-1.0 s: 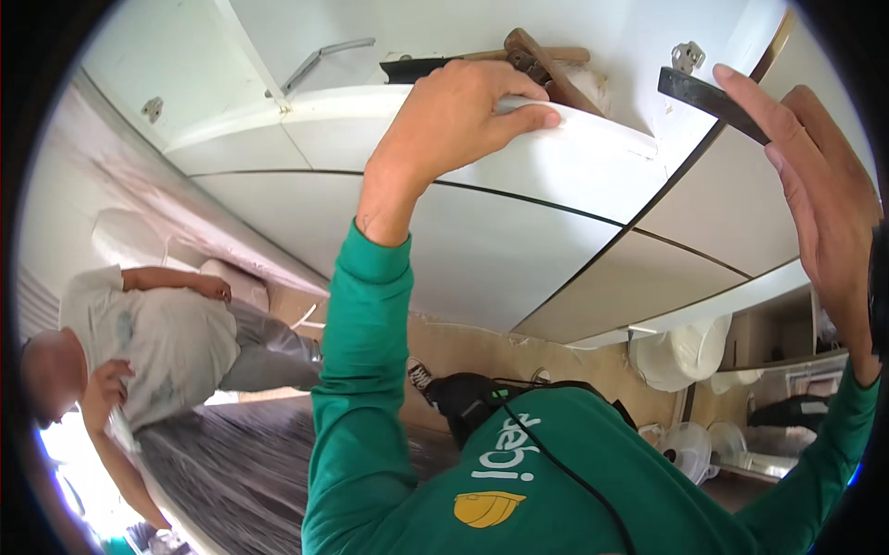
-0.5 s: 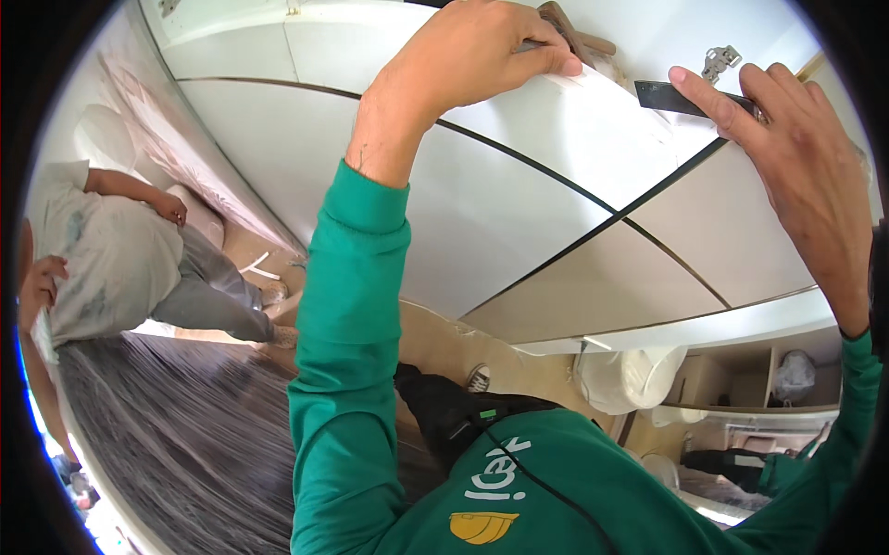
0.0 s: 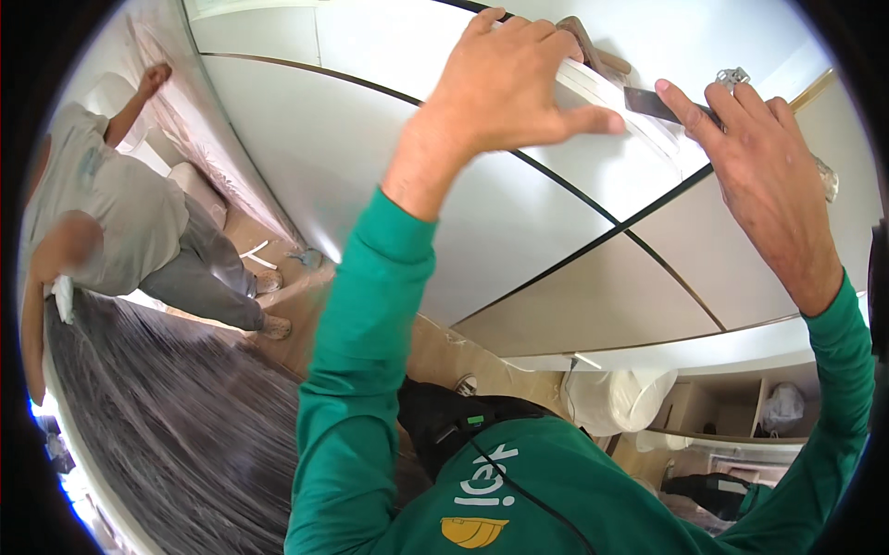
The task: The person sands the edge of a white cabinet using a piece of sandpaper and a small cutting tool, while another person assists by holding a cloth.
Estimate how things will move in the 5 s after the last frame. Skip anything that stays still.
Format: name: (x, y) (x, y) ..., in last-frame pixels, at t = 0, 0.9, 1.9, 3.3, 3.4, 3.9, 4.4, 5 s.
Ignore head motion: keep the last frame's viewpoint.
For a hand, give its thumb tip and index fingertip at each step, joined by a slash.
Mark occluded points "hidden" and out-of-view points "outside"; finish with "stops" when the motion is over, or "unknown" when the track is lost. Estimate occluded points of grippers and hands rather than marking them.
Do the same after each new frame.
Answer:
steel chisel with wooden handle: (708, 118) (657, 95) (692, 96) (685, 89) (687, 89) (680, 91) stops
left hand: (611, 108)/(571, 53) (649, 126)/(622, 80) (646, 130)/(565, 58) (644, 123)/(568, 67) (644, 121)/(570, 68) (638, 131)/(538, 46) (634, 124)/(540, 59) (637, 133)/(536, 45)
right hand: (728, 131)/(673, 74) (718, 105)/(668, 61) (713, 112)/(662, 61) (699, 98)/(652, 59) (697, 100)/(656, 60) (696, 104)/(648, 62) (693, 105)/(651, 64) (690, 110)/(651, 69)

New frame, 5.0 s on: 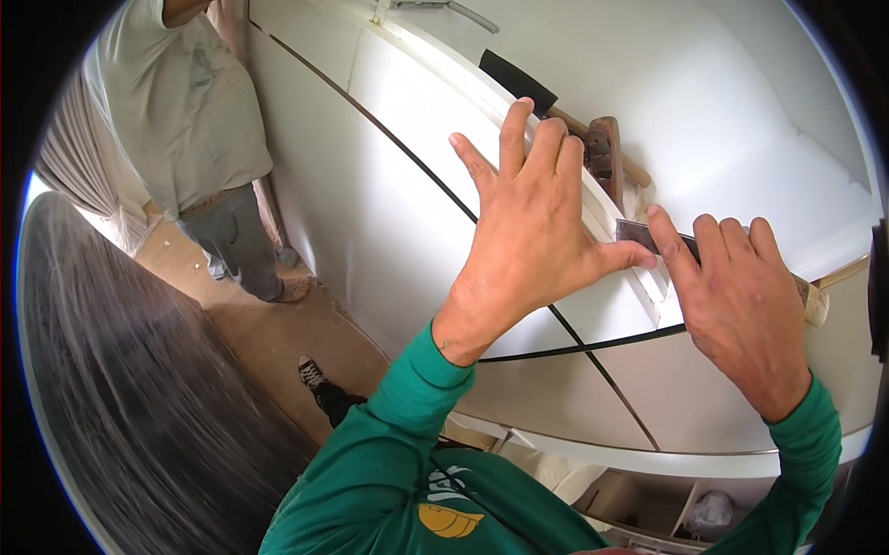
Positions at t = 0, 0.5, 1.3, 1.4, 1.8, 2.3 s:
steel chisel with wooden handle: (688, 246) (683, 225) (687, 244) (684, 238) stops
left hand: (635, 266)/(571, 149) (630, 252)/(569, 146) (636, 258)/(569, 155) (632, 252)/(566, 153) (641, 256)/(575, 153) (638, 247)/(577, 155)
right hand: (695, 262)/(674, 212) (691, 248)/(670, 197) (692, 262)/(670, 207) (689, 252)/(667, 196) stops

